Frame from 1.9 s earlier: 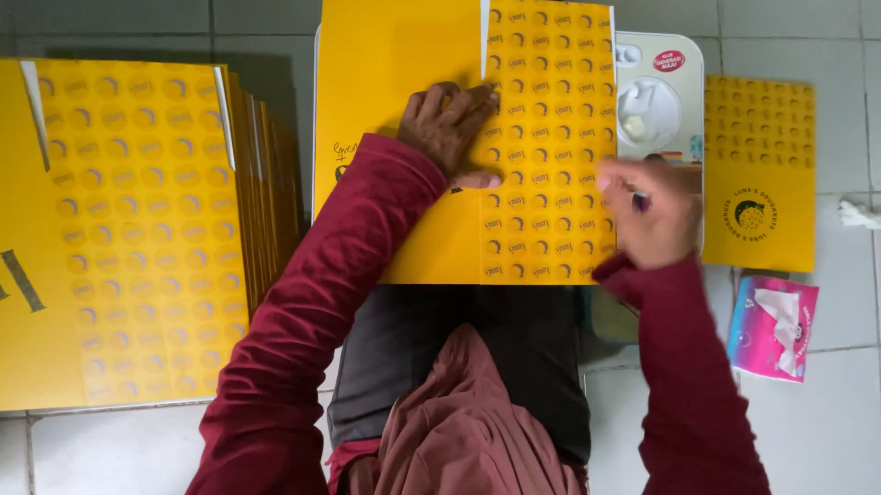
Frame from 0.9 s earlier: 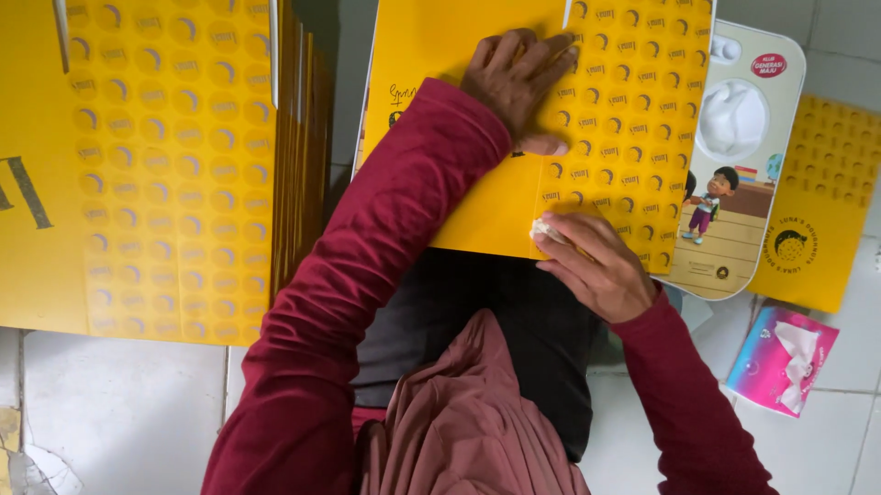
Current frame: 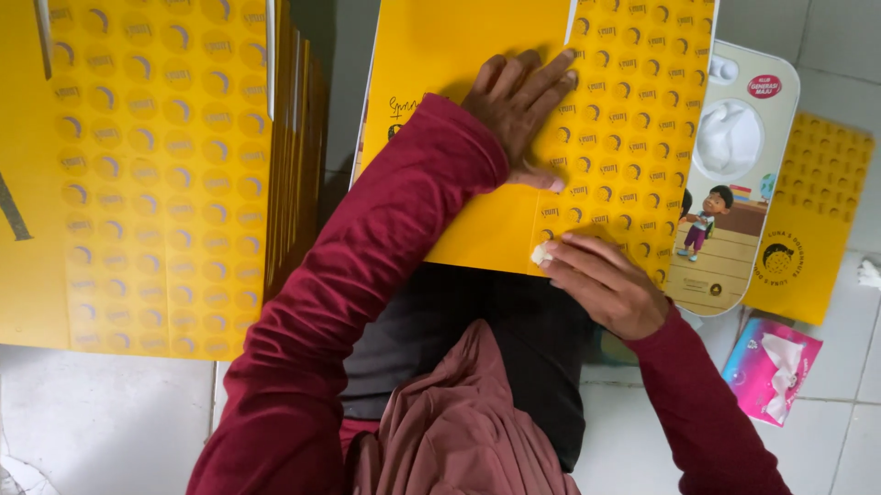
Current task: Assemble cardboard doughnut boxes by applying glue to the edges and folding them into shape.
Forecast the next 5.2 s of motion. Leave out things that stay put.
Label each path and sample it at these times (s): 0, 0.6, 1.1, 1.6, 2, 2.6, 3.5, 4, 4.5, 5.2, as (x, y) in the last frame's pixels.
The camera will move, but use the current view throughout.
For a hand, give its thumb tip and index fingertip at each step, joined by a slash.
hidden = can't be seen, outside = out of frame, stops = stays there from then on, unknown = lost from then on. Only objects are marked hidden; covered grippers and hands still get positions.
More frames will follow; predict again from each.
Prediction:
crumpled white tissue wad: (542, 253) (558, 257) (534, 249) (549, 243) (551, 250) (548, 201) (551, 207) (552, 207) (560, 135) (556, 112)
left hand: (562, 193)/(573, 75) (571, 190)/(577, 76) (569, 191)/(576, 78) (566, 192)/(577, 77) (568, 192)/(577, 77) (566, 138)/(574, 79) (550, 109)/(570, 90) (548, 112)/(571, 87) (545, 110)/(569, 88) (553, 128)/(564, 93)
right hand: (551, 278)/(543, 267) (560, 269)/(556, 269) (543, 268)/(535, 257) (557, 259)/(551, 249) (558, 270)/(550, 259) (555, 234)/(544, 215) (562, 235)/(551, 211) (565, 236)/(549, 215) (570, 172)/(559, 145) (569, 150)/(555, 131)

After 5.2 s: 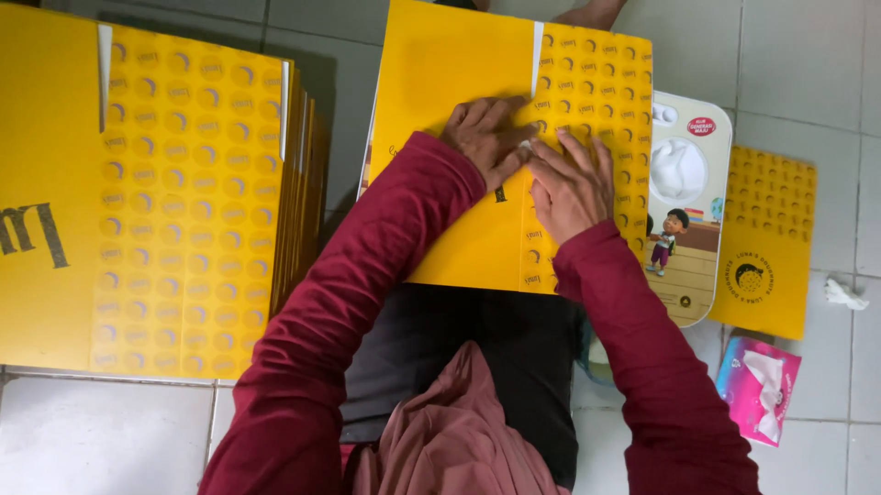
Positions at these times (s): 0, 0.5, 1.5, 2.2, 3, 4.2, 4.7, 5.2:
crumpled white tissue wad: (526, 144) (527, 146) (530, 149) (529, 193) (516, 264) (519, 182) (514, 250) (520, 170)
left hand: (524, 158)/(532, 129) (530, 200)/(530, 95) (529, 200)/(530, 97) (527, 200)/(536, 112) (514, 138)/(535, 116) stops
right hand: (541, 176)/(527, 161) (543, 136)/(529, 117) (547, 178)/(529, 161) (543, 216)/(525, 202) (533, 284)/(518, 270) (544, 215)/(519, 191) (529, 272)/(514, 254) (542, 201)/(519, 181)

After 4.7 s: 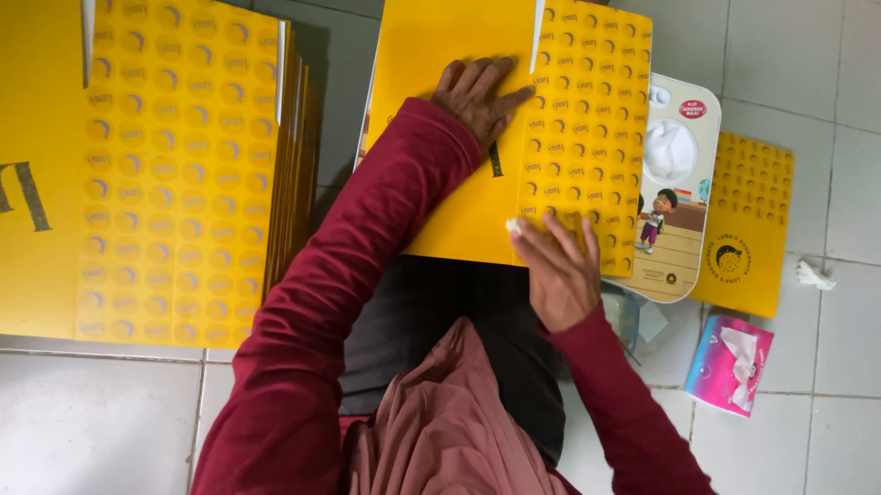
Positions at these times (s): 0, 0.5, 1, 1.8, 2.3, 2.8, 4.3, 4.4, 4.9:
crumpled white tissue wad: (513, 226) (521, 146) (517, 253) (528, 138) (527, 221) (531, 84) (523, 233) (522, 212) (529, 89)
left hand: (512, 116)/(534, 90) (513, 114)/(533, 88) (512, 116)/(534, 91) (516, 105)/(534, 78) (514, 100)/(531, 75) stops
right hand: (528, 248)/(513, 229) (541, 178)/(520, 157) (533, 281)/(514, 260) (546, 182)/(527, 151) (542, 241)/(526, 232) (556, 142)/(524, 98) (536, 256)/(519, 240) (540, 237)/(521, 219) (548, 133)/(524, 101)

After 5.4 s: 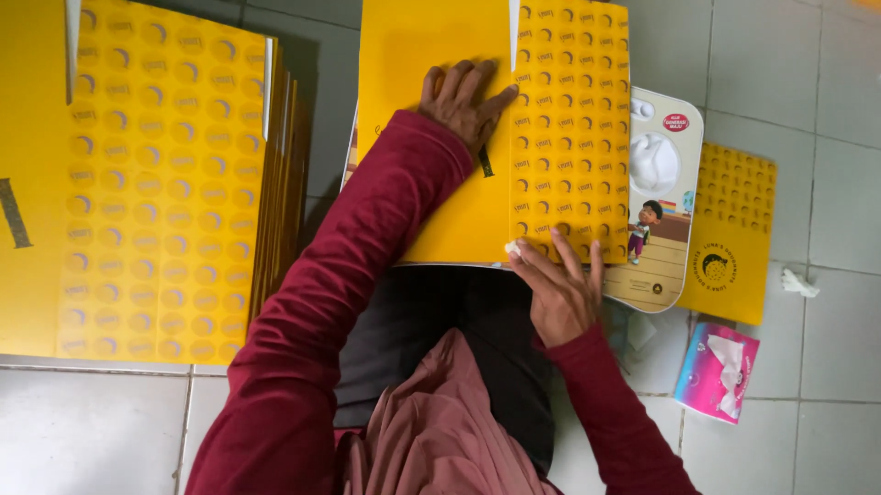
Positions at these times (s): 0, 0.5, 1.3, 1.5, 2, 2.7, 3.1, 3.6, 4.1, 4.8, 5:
crumpled white tissue wad: (512, 247) (516, 104) (505, 132) (510, 105) (509, 252) (511, 134) (507, 220) (657, 61) (636, 66) (651, 69) (649, 70)
flat yellow doughnut box: (493, 127) (493, 127) (493, 127) (493, 127) (493, 127) (493, 127) (493, 127) (493, 127) (482, 150) (490, 142) (490, 148)
left hand: (498, 118)/(516, 92) (502, 116)/(516, 88) (496, 120)/(516, 90) (501, 116)/(517, 87) (496, 120)/(516, 92) (499, 114)/(516, 87) (497, 118)/(514, 90) (487, 159)/(507, 132) stops
right hand: (530, 270)/(510, 257) (541, 155)/(513, 114) (530, 173)/(504, 145) (530, 150)/(506, 116) (526, 276)/(506, 261) (540, 190)/(509, 142) (531, 252)/(506, 224) (636, 47)/(654, 13) (609, 60)/(604, 46) (614, 65)/(621, 75) (614, 66)/(623, 71)

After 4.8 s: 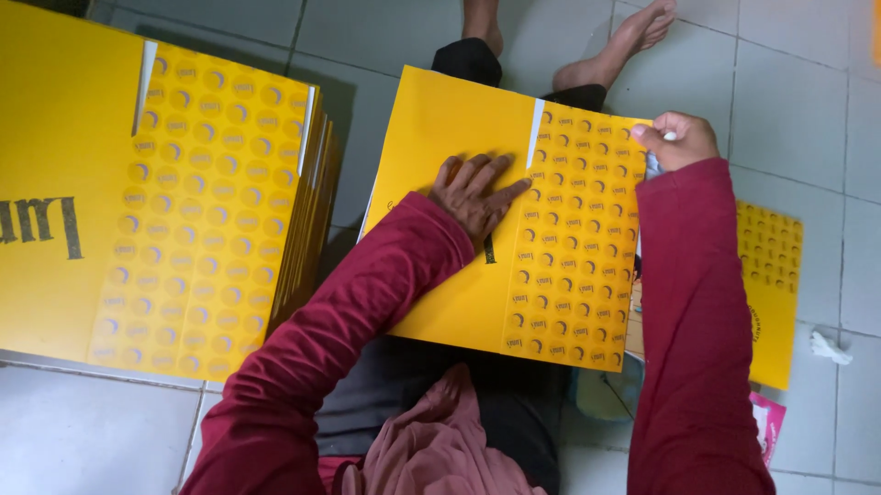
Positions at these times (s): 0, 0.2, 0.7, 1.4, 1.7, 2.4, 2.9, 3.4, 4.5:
crumpled white tissue wad: (669, 136) (667, 137) (668, 141) (571, 234) (525, 277) (524, 194) (519, 203) (513, 239) (506, 316)
left hand: (505, 212)/(528, 183) (506, 211)/(527, 184) (535, 123)/(539, 93) (558, 136)/(540, 109) (554, 136)/(544, 107) (552, 144)/(543, 103) (552, 142)/(538, 109) (553, 141)/(534, 116) (552, 142)/(534, 118)
right hand: (633, 130)/(640, 140) (633, 131)/(642, 135) (632, 133)/(645, 142) (540, 233)/(529, 214) (527, 284)/(527, 270) (531, 195)/(536, 208) (525, 208)/(532, 218) (516, 240)/(529, 249) (507, 318)/(519, 318)

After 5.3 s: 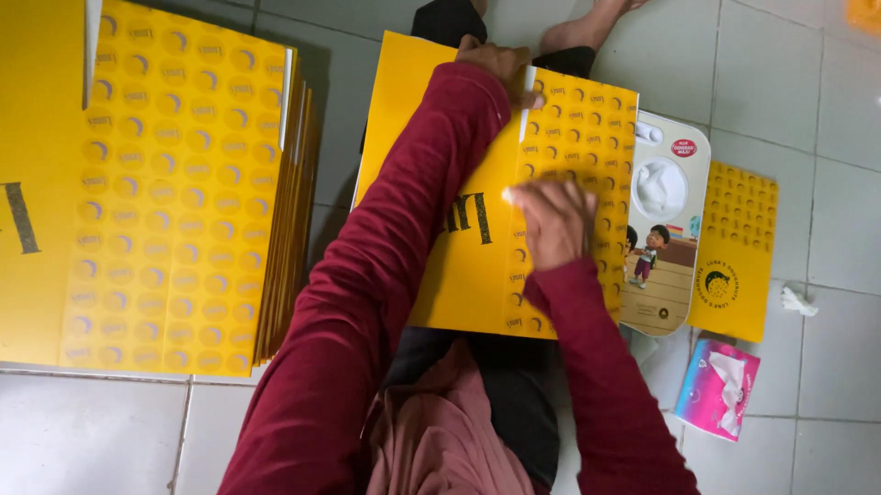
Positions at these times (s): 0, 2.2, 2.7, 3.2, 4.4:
crumpled white tissue wad: (508, 195) (514, 251) (512, 168) (506, 126) (510, 209)
flat yellow doughnut box: (497, 188) hidden hidden hidden (488, 159)
right hand: (520, 203)/(514, 196) (528, 271)/(515, 256) (522, 192)/(514, 184) (519, 155)/(504, 138) (528, 232)/(509, 219)

